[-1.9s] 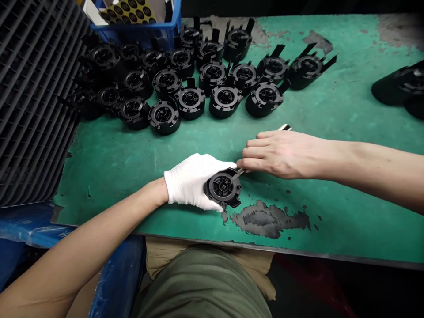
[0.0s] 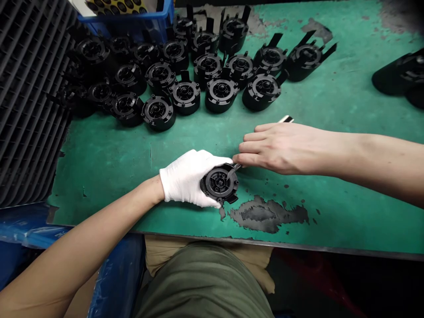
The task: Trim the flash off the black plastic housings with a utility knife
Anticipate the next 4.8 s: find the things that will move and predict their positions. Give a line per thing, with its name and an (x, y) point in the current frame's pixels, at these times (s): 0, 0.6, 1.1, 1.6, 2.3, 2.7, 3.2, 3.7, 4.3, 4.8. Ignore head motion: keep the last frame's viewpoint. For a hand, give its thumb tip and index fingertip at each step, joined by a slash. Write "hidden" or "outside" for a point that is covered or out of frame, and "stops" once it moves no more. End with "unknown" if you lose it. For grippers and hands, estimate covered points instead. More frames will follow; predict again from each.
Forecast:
utility knife: (259, 148) (267, 157) (266, 163) (266, 164) (273, 169) (273, 167) (273, 170) (273, 170) (274, 174) (276, 172)
right hand: (248, 159)/(242, 166) (256, 166)/(251, 170) (255, 172)/(250, 170) (256, 170)/(249, 168) (261, 173)/(251, 172) (261, 171)/(253, 170) (267, 174)/(252, 173) (266, 174)/(255, 175) stops

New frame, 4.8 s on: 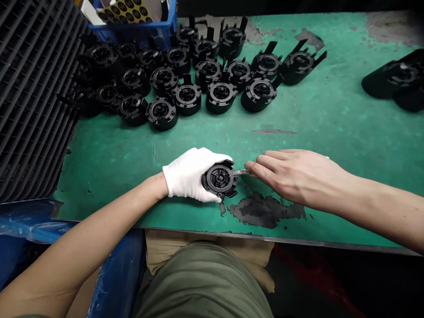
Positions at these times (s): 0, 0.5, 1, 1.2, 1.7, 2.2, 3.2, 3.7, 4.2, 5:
utility knife: (273, 167) (272, 168) (272, 169) (275, 166) (264, 200) (265, 199) (270, 187) (276, 182) (273, 176) (272, 176)
left hand: (221, 200)/(230, 164) (222, 201)/(230, 164) (221, 200)/(230, 163) (221, 203)/(229, 160) (225, 204)/(225, 164) (225, 206)/(226, 167) (225, 203)/(227, 168) (221, 200)/(235, 169) (222, 199)/(234, 172) (222, 199)/(233, 173)
right hand: (265, 170)/(255, 172) (266, 171)/(254, 172) (265, 170)/(253, 172) (259, 171)/(253, 165) (252, 196)/(245, 180) (254, 195)/(245, 184) (263, 187)/(249, 181) (258, 182)/(250, 175) (261, 176)/(251, 173) (267, 175)/(253, 176)

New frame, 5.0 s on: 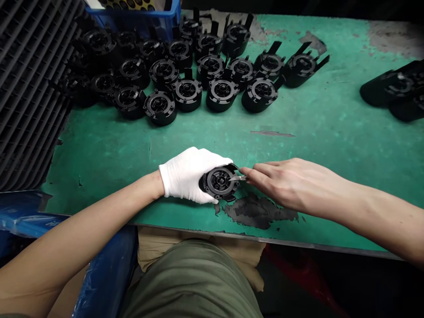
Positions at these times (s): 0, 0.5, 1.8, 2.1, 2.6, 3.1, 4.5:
black plastic housing: (219, 182) (220, 182) (221, 182) (221, 182) (222, 182) (222, 182) (228, 193)
utility knife: (268, 178) (265, 170) (266, 206) (266, 208) (267, 212) (266, 211) (269, 218)
left hand: (218, 199)/(230, 173) (219, 198)/(225, 177) (221, 203)/(223, 173) (221, 200)/(222, 174) (221, 200)/(223, 172) (222, 198)/(221, 176) (239, 214)/(233, 180)
right hand: (264, 177)/(250, 177) (253, 174)/(248, 177) (266, 203)/(248, 186) (267, 204)/(248, 188) (275, 212)/(247, 190) (273, 209)/(246, 191) (255, 214)/(251, 194)

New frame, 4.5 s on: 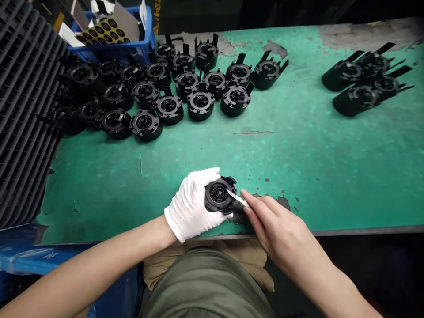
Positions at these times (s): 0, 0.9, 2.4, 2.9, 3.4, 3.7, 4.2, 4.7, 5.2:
black plastic housing: (220, 195) (222, 196) (221, 188) (221, 188) (221, 188) (221, 188) (220, 188) (213, 177) (217, 189)
utility knife: (260, 214) (260, 209) (268, 190) (268, 190) (267, 189) (266, 188) (265, 186) (279, 171) (261, 212)
left hand: (233, 214)/(222, 183) (233, 209)/(221, 189) (221, 209)/(236, 162) (221, 208)/(235, 163) (221, 207)/(236, 163) (221, 207)/(235, 163) (222, 207)/(236, 163) (232, 207)/(212, 162) (233, 206)/(217, 172)
right hand: (247, 212)/(241, 193) (261, 209)/(244, 194) (261, 191)/(250, 190) (266, 190)/(248, 188) (262, 189)/(248, 185) (263, 187)/(247, 184) (257, 188)/(248, 185) (263, 178)/(250, 167) (249, 208)/(241, 185)

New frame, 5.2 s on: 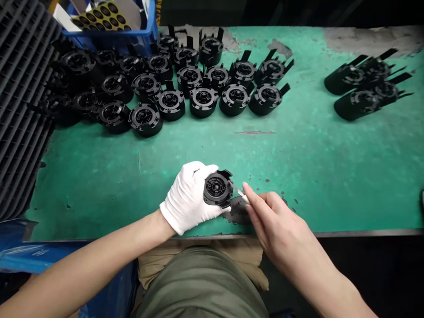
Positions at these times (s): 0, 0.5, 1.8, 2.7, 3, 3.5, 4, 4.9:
utility knife: (262, 212) (255, 206) (280, 200) (265, 210) (265, 209) stops
left hand: (233, 205)/(218, 171) (229, 201)/(219, 171) (230, 214)/(228, 160) (232, 205)/(232, 164) stops
right hand: (249, 208)/(242, 184) (252, 205)/(241, 186) (265, 199)/(258, 182) (252, 204)/(252, 187) (253, 205)/(252, 188) (263, 207)/(252, 190) stops

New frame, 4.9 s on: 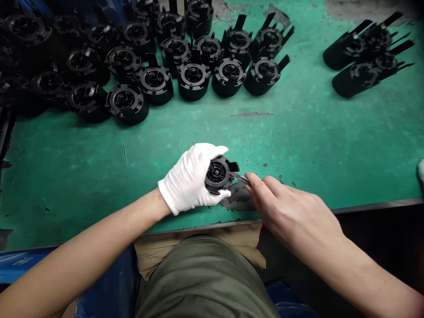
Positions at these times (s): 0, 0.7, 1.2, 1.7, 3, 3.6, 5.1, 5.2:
black plastic housing: (218, 174) (217, 174) (218, 173) (230, 176) (231, 177) (228, 173) (132, 122) (191, 157)
utility knife: (265, 191) (268, 188) (273, 185) (282, 189) (286, 177) (273, 188) (347, 155) (330, 162)
left hand: (229, 192)/(227, 150) (230, 194)/(228, 149) (226, 192)/(229, 146) (228, 197)/(240, 154) (231, 194)/(232, 159) (228, 193)/(219, 172) (202, 156)/(188, 104) (188, 165)/(193, 140)
right hand: (264, 193)/(250, 178) (281, 191)/(251, 175) (266, 186)/(252, 176) (266, 189)/(259, 176) (274, 181)/(261, 173) (264, 187)/(237, 183) (319, 149)/(312, 145) (308, 155)/(299, 152)

